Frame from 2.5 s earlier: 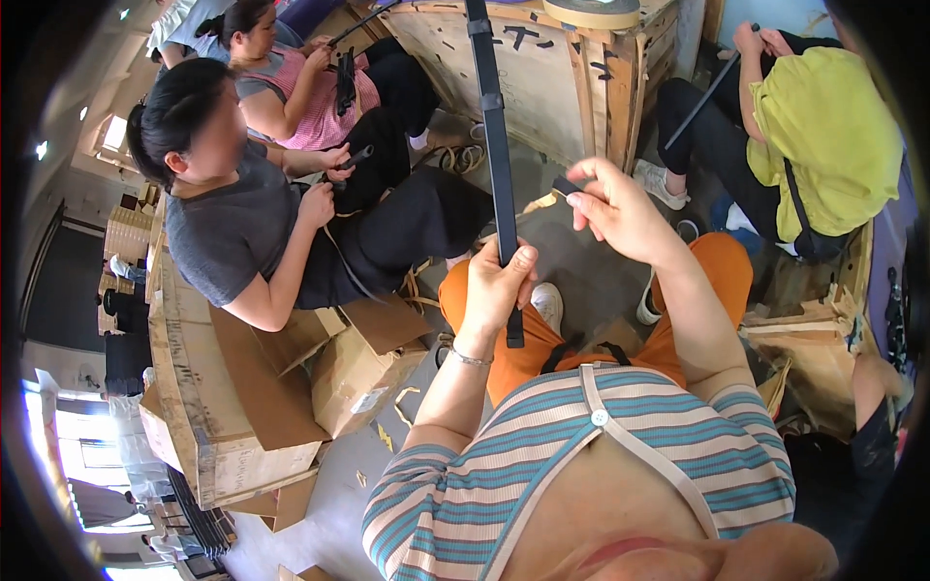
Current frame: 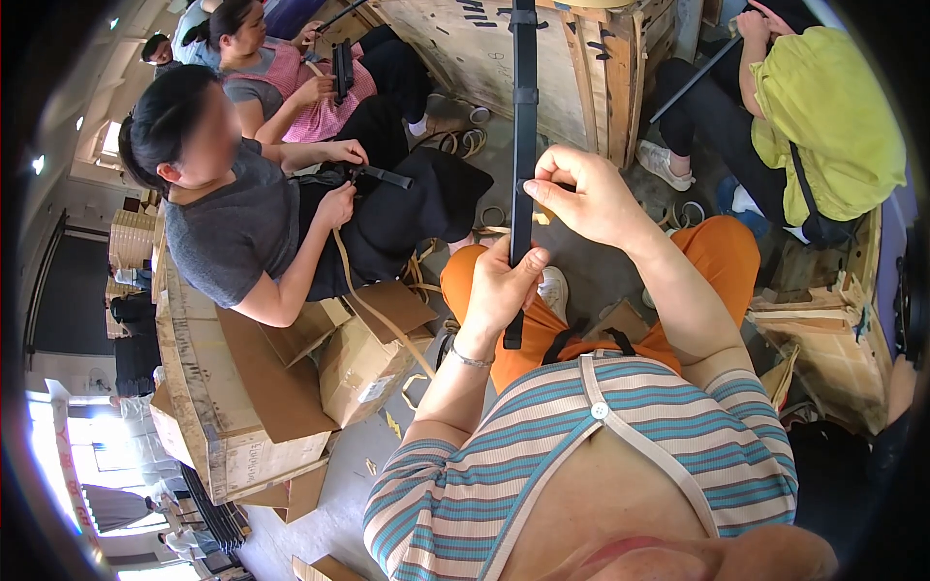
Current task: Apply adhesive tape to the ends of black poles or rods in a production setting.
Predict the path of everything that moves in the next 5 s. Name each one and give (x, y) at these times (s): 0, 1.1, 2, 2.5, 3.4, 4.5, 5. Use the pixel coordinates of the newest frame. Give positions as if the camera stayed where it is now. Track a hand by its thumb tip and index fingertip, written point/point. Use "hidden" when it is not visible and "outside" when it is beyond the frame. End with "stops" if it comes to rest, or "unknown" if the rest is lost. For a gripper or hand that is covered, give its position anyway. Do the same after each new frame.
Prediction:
black rod with several tape bands: (525, 153) (558, 125) (538, 118) (547, 123) (562, 141) (715, 209) (562, 122)
small roll of black tape with yellow backing: hidden (571, 186) (571, 195) (583, 197) (606, 210) (603, 212) (599, 133)
left hand: (545, 248)/(540, 251) (555, 241)/(541, 243) (513, 232)/(505, 227) (517, 237)/(533, 235) (542, 236)/(556, 243) (601, 275)/(598, 257) (544, 201)/(580, 223)

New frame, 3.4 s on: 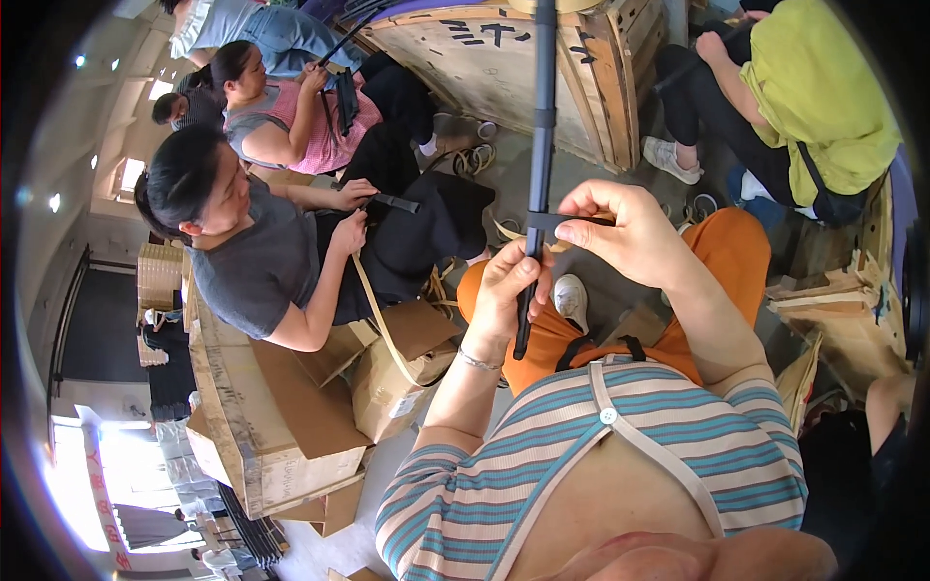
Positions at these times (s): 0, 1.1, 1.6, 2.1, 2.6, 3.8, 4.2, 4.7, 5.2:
black rod with several tape bands: (542, 160) (700, 211) (537, 142) (546, 133) (485, 132) (503, 143) (510, 145) (554, 197) (552, 206)
small roll of black tape with yellow backing: (589, 224) (601, 220) (575, 148) (583, 154) (544, 171) (571, 241) (596, 198) (628, 276) (629, 249)
left hand: (530, 256)/(547, 259) (585, 290)/(584, 271) (527, 222)/(565, 239) (547, 237)/(580, 250) (565, 218)/(545, 208) (562, 232)/(552, 228) (570, 249)/(565, 251) (584, 293)/(580, 298) (583, 294)/(584, 305)
right hand: (562, 226)/(569, 219) (581, 200)/(582, 204) (549, 174)/(559, 128) (553, 189)/(565, 131) (553, 211)/(545, 141) (547, 210)/(563, 205) (583, 205)/(588, 211) (621, 262)/(616, 276) (628, 244)/(627, 254)

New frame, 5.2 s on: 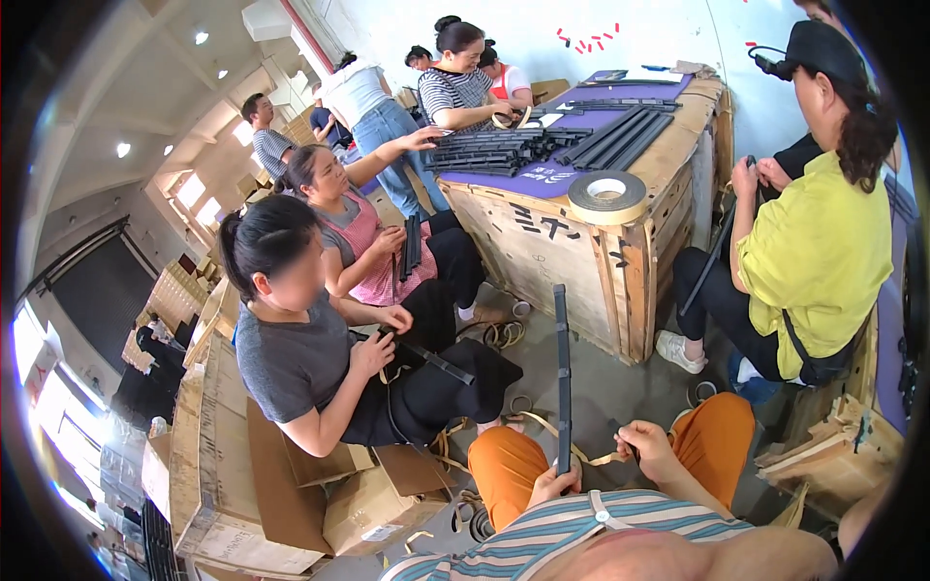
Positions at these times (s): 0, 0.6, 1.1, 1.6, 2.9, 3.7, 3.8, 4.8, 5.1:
black rod with several tape bands: (564, 395) (578, 397) (602, 377) (593, 355) (552, 343) (554, 305) (552, 301) (598, 302) (569, 324)
small roll of black tape with yellow backing: (622, 436) (592, 425) (592, 399) (599, 383) (579, 392) (574, 388) (573, 385) (597, 365) (583, 349)
left hand: (575, 470)/(575, 479) (578, 476)/(581, 479) (576, 482)/(581, 491) (557, 462)/(569, 475) (504, 403)/(557, 425) (523, 404)/(558, 418) (523, 401)/(557, 414) (548, 408)/(570, 424) (554, 401)/(539, 388)
right hand: (622, 432)/(619, 440) (587, 421)/(585, 427) (592, 398)/(588, 403) (591, 383)/(590, 386) (555, 386)/(568, 397) (552, 384)/(574, 396) (551, 381)/(574, 394) (573, 357)/(571, 355) (563, 334)/(565, 335)

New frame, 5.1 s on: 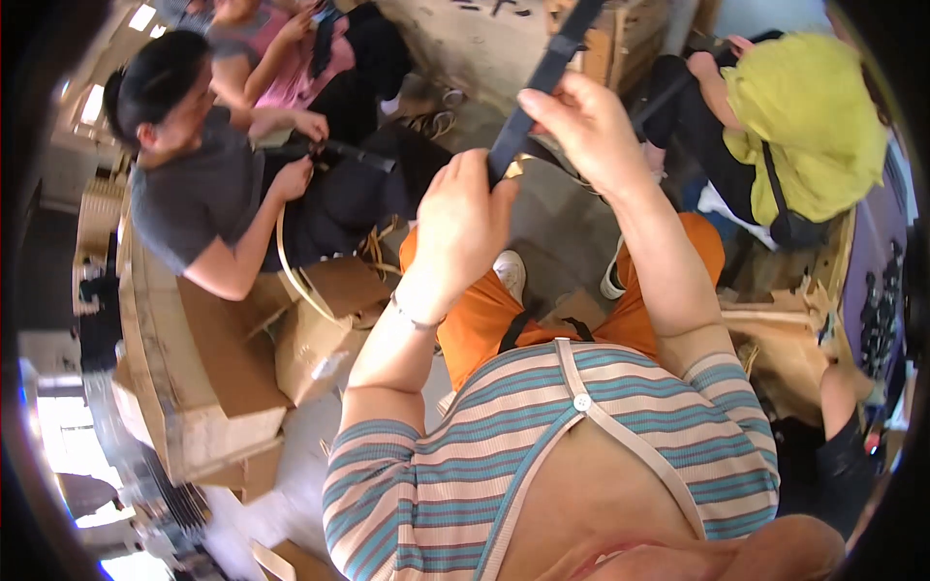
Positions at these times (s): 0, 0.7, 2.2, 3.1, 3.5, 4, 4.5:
black rod with several tape bands: (541, 87) (542, 112) (521, 83) (508, 78) (513, 85) (508, 90) (484, 99)
small roll of black tape with yellow backing: (559, 121) (549, 177) (558, 169) (569, 180) (560, 179) (548, 171) (564, 166)
left hand: (515, 185)/(496, 168) (503, 195)/(481, 182) (494, 177)/(521, 185) (486, 159)/(513, 173) (497, 163)/(506, 171) (503, 168)/(507, 167) (463, 177)/(508, 199)
right hand: (533, 96)/(535, 101) (520, 176)/(517, 182) (535, 164)/(577, 182) (544, 182)/(577, 192) (536, 174)/(538, 172) (522, 163)/(528, 167) (552, 168)/(557, 161)

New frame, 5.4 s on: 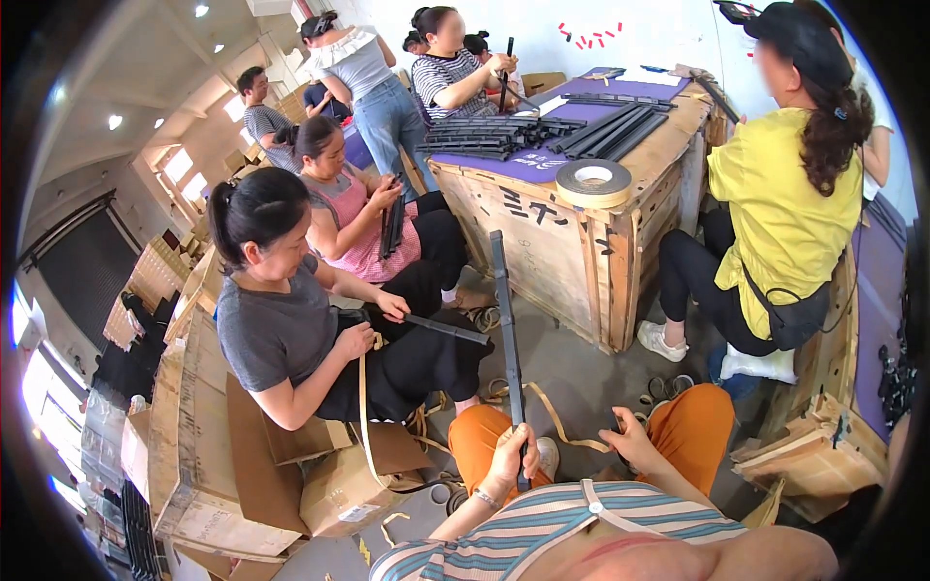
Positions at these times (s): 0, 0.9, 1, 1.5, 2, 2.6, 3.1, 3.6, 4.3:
black rod with several tape bands: (511, 356) (511, 153) (513, 143) (511, 161) stops
black rod: hidden hidden hidden hidden (613, 119) (576, 228) (579, 232) (581, 213) (549, 389)
small roll of black tape with yellow backing: (622, 427) (590, 378) (586, 378) (571, 394) (573, 396) (576, 390) (580, 389) (578, 385) (575, 394)
left hand: (522, 424)/(530, 441) (511, 191)/(499, 200) (508, 173)/(492, 176) (595, 148)/(582, 149) (596, 135)/(594, 141) (531, 291)/(539, 309) (579, 209)/(592, 230) (588, 194)/(590, 208) (553, 413)/(552, 410)
right hand: (601, 432)/(608, 413) (584, 386)/(587, 373) (576, 389)/(580, 376) (569, 396)/(570, 389) (569, 399)/(570, 391) (567, 395)/(569, 388) (573, 393)/(576, 385) (572, 388)/(573, 381) (566, 391)/(564, 383)

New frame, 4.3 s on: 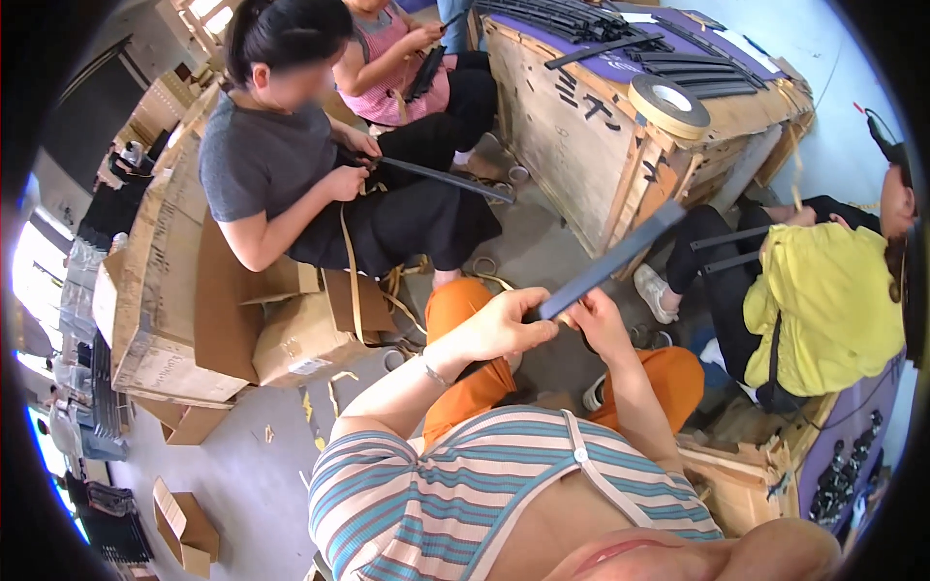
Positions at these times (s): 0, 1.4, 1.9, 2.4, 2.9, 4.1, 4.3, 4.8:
black rod: (559, 302) (490, 272) (493, 282) (505, 297) (521, 301) stops
small roll of black tape with yellow backing: (575, 312) (545, 300) (560, 314) (568, 288) (585, 268) stops
left hand: (556, 331)/(555, 325) (532, 279)/(526, 279) (527, 293)/(523, 299) (523, 278)/(529, 280) (526, 292)/(535, 295) unknown
right hand: (568, 305)/(568, 296) (543, 307)/(539, 297) (560, 272)/(550, 291) (569, 285)/(572, 291) (563, 258)/(570, 265) stops

